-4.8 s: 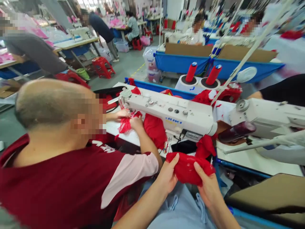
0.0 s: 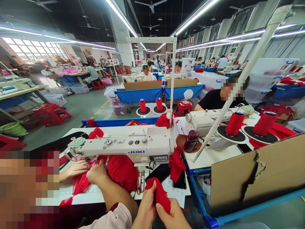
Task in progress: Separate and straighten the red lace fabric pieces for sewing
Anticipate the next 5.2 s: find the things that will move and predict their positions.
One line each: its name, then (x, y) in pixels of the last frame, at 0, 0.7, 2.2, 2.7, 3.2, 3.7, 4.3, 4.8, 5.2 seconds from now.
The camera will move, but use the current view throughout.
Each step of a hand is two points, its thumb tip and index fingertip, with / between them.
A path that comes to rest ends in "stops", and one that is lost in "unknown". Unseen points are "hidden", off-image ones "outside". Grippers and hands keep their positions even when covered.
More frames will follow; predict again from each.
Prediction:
red lace fabric piece: (160, 194) (163, 198) (155, 198) (156, 193) (154, 205) (155, 212) (155, 208) (150, 203) (154, 210)
left hand: (160, 180)/(157, 187) (157, 185)/(159, 184) (152, 178)/(152, 184) (156, 184)/(154, 184) (151, 183)/(149, 189) (153, 183)/(151, 187) (147, 182)/(146, 187) (156, 189)/(156, 202) (150, 189)/(153, 192)
right hand: (157, 206)/(157, 204) (170, 186)/(168, 186) (158, 210)/(171, 220) (175, 190)/(176, 189) (163, 204)/(170, 216) (158, 228)/outside (166, 217)/outside (159, 202)/(165, 203) (160, 202)/(169, 213)

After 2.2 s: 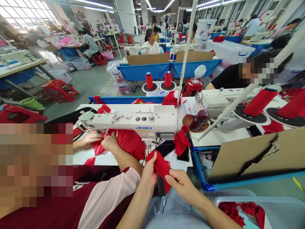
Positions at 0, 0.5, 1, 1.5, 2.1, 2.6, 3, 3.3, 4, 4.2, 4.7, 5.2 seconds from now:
red lace fabric piece: (161, 167) (162, 163) (160, 172) (161, 177) (161, 174) (157, 170) (160, 176) (158, 175) (164, 180) (166, 178) (165, 183) (168, 171)
left hand: (158, 151)/(158, 156) (162, 156)/(160, 156) (158, 155)/(156, 160) (159, 155)/(157, 158) (154, 154)/(153, 158) (163, 160)/(162, 170) (157, 160)/(159, 163) (153, 156)/(156, 164) (153, 157)/(157, 164) (158, 161)/(160, 162) (159, 152)/(157, 161) (166, 164)/(169, 163)
right hand: (165, 176)/(176, 184) (180, 162)/(181, 162) (168, 172)/(174, 181) (164, 189)/(174, 200) (172, 182)/(178, 192) (165, 170)/(171, 172) (166, 170)/(174, 179) (163, 177)/(174, 184) (171, 179)/(183, 188) (174, 175)/(183, 186) (168, 184)/(179, 194) (174, 165)/(177, 170)

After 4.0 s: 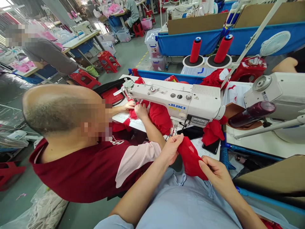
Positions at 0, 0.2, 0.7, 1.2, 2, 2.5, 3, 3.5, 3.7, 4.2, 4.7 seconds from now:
red lace fabric piece: (191, 158) (193, 157) (190, 161) (196, 152) (190, 144) (189, 140) (187, 141) (185, 147) (187, 143) stops
left hand: (185, 134)/(186, 142) (190, 139)/(189, 141) (189, 132)/(184, 139) (197, 145)/(197, 145) (182, 132)/(185, 135) (180, 134)/(184, 131) (180, 133)/(185, 133) (177, 135)/(178, 135) (179, 133)/(181, 133) (178, 133)/(181, 134) (177, 133)/(179, 134)
right hand: (199, 160)/(209, 173) (203, 158)/(210, 171) (196, 163)/(205, 177) (206, 149)/(206, 155) (205, 144)/(201, 140) (205, 141)/(204, 142) (199, 143)/(195, 141) (193, 155)/(191, 165) (201, 147)/(193, 147) (210, 142)/(200, 144) (201, 147)/(198, 145)

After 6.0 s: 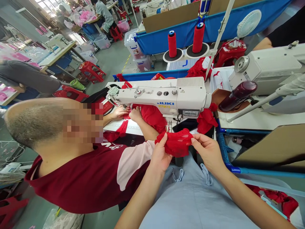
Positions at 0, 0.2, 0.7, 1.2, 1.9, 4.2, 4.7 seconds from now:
red lace fabric piece: (177, 142) (177, 143) (175, 142) (175, 144) (174, 143) (183, 130) (183, 130)
left hand: (167, 134)/(169, 134) (166, 134)/(169, 134) (164, 134)/(167, 134) (165, 135)/(168, 135) (177, 137)/(175, 136) (144, 111)/(143, 109) (155, 125)/(157, 121)
right hand: (189, 140)/(188, 140) (193, 141)/(189, 141) (193, 140)/(193, 137) (190, 139)/(191, 141) (199, 133)/(200, 138) (188, 145)/(185, 143) (183, 145)/(182, 144)

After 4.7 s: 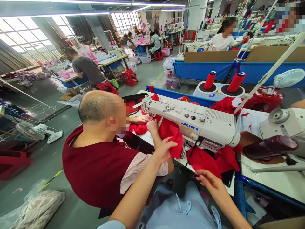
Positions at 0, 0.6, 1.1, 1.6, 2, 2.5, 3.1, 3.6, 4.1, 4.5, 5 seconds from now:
red lace fabric piece: hidden (198, 179) (203, 180) (206, 181) (206, 181) (207, 181) (213, 184) (213, 184) (210, 186) (212, 188) (210, 185)
left hand: (177, 141)/(179, 139) (188, 175)/(195, 176) (195, 179)/(196, 178) (204, 194)/(201, 193) (211, 193)/(203, 195) (207, 185)/(207, 184) (207, 200)/(206, 203) (187, 130)/(191, 139) (210, 198)/(206, 195) (216, 195)/(212, 201) (214, 191)/(211, 197)
right hand: (199, 174)/(196, 172) (210, 169)/(206, 167) (223, 172)/(214, 168) (224, 164)/(219, 164) (217, 161)/(211, 162) (218, 169)/(214, 165) (221, 167)/(217, 166) (220, 168)/(216, 167) (218, 167)/(215, 168) (216, 167)/(213, 169) (215, 168)/(213, 168)

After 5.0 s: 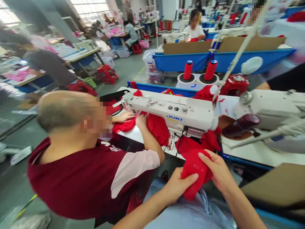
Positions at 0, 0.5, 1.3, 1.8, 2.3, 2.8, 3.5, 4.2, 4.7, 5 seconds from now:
red lace fabric piece: (195, 171) (192, 172) (192, 169) (195, 168) (196, 173) (197, 174) (189, 167) (190, 166) (193, 167) (193, 168)
left hand: (199, 176)/(198, 181) (193, 184)/(198, 183) (194, 179)/(196, 181) (197, 177)/(194, 180) (205, 186)/(195, 189) (152, 110)/(155, 119) (137, 103)/(138, 110) (171, 142)/(171, 142) unknown
right hand: (198, 154)/(197, 155) (195, 154)/(195, 152) (196, 147)/(194, 151) (200, 147)/(199, 150) (199, 144)/(199, 152) (200, 143)/(198, 152) stops

